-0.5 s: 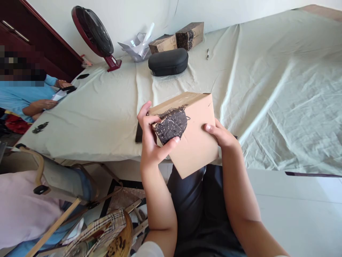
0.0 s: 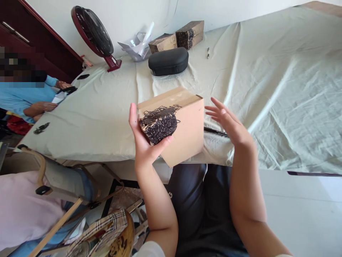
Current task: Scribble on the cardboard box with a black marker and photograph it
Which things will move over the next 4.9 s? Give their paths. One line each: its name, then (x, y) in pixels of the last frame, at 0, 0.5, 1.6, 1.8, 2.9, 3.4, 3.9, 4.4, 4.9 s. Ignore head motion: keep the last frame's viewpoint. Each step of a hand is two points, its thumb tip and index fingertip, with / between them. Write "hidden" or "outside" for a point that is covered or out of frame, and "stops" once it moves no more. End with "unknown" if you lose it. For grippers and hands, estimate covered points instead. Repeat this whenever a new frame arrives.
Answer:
cardboard box with scribbled corner: (174, 125) hidden (169, 117) (170, 118) (187, 113) (187, 113) (177, 115) (174, 117) (174, 117)
black marker: (216, 132) (209, 121) (261, 119) (265, 131) (231, 148) (230, 147) (277, 130) (222, 124) (222, 132)
black marker cap: (207, 129) (202, 117) (203, 131) stops
right hand: (218, 114)/(206, 104) (208, 122)/(204, 122) (235, 106)/(240, 109) (254, 113)/(230, 111) (206, 127)/(205, 125) (204, 126)/(202, 123) (229, 116)/(229, 110) (217, 127)/(220, 123) (223, 136)/(217, 134)

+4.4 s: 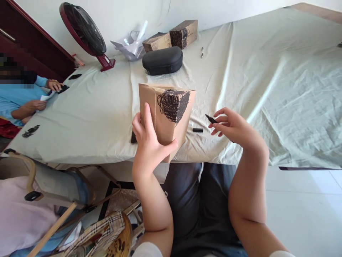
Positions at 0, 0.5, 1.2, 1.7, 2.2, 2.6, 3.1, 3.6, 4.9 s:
cardboard box with scribbled corner: (167, 116) (168, 116) (169, 117) (170, 116) (170, 116) (171, 117) (162, 113) (166, 110) (169, 109)
black smartphone: (134, 136) (134, 136) (134, 136) (134, 136) (134, 136) (134, 136) (137, 128) (138, 125) (132, 118)
black marker: (216, 123) (217, 130) (205, 129) (201, 128) (217, 119) stops
black marker cap: (198, 130) (198, 130) (195, 129) (193, 127) (215, 131) (212, 131) (202, 123) stops
left hand: (172, 142)/(148, 103) (172, 144)/(146, 104) (172, 143)/(146, 104) (171, 143)/(147, 103) (172, 143)/(145, 103) (171, 141)/(148, 103) (150, 142)/(127, 105) (147, 125)/(137, 121) (157, 120)/(134, 120)
right hand: (211, 126)/(214, 121) (218, 134)/(212, 132) (208, 133)/(201, 129) (196, 129)/(195, 128) (227, 104)/(214, 114) (214, 106)/(211, 117) (197, 125)/(186, 103) (175, 132)/(187, 100) (173, 135)/(186, 100)

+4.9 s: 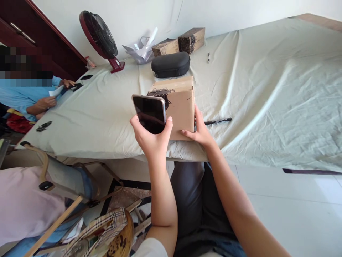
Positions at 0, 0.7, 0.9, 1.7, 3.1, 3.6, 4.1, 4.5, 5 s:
cardboard box with scribbled corner: (177, 109) (173, 108) (173, 108) (174, 90) (207, 96) (197, 119) (195, 151) (197, 125) (188, 120)
black smartphone: (150, 114) (144, 127) (146, 128) stops
left hand: (168, 118)/(147, 117) (152, 130)/(137, 126) (156, 126)/(140, 124) (172, 122)/(161, 106) (185, 137)/(167, 109) (181, 151)/(171, 123) (144, 125)/(179, 119) (160, 119)/(175, 119) (168, 119)/(167, 110)
right hand: (180, 133)/(194, 102) (180, 134)/(194, 103) (180, 134)/(194, 103) (198, 131)/(199, 101) (209, 127)/(200, 108) (224, 149)/(215, 97) (212, 181)/(226, 108) (225, 143)/(229, 91) (214, 119)/(221, 94)

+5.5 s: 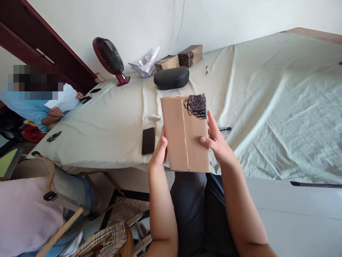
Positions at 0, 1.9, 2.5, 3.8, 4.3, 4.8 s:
cardboard box with scribbled corner: (186, 133) (193, 130) (177, 135) hidden (181, 139) (179, 140)
black marker: (226, 129) (226, 129) (226, 129) (225, 134) (207, 92) (197, 104)
left hand: (167, 136)/(173, 121) (186, 163)/(169, 142) (170, 145)/(145, 117) unknown
right hand: (198, 138)/(206, 110) (208, 155)/(204, 124) (208, 128)/(198, 119) (228, 125)/(223, 119) (178, 105)/(179, 111) (170, 121)/(188, 121)

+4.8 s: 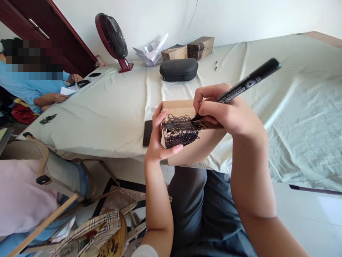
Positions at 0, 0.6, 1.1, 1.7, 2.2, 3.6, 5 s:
cardboard box with scribbled corner: (189, 133) (188, 132) (177, 129) (174, 129) (172, 129) (172, 130) (165, 130)
black marker: (239, 89) (246, 90) (242, 119) (207, 149) (205, 151) (206, 141) (203, 130)
left hand: (183, 156)/(164, 112) (181, 157)/(164, 112) (170, 142)/(146, 109) (167, 141)/(144, 110) (166, 141)/(143, 110) (166, 142)/(142, 110) (126, 128)/(128, 109)
right hand: (186, 111)/(207, 113) (190, 106)/(208, 111) (233, 117)/(227, 113) (201, 154)/(201, 137) (204, 159)/(200, 142) (207, 152)/(201, 138) (185, 152)/(188, 119)

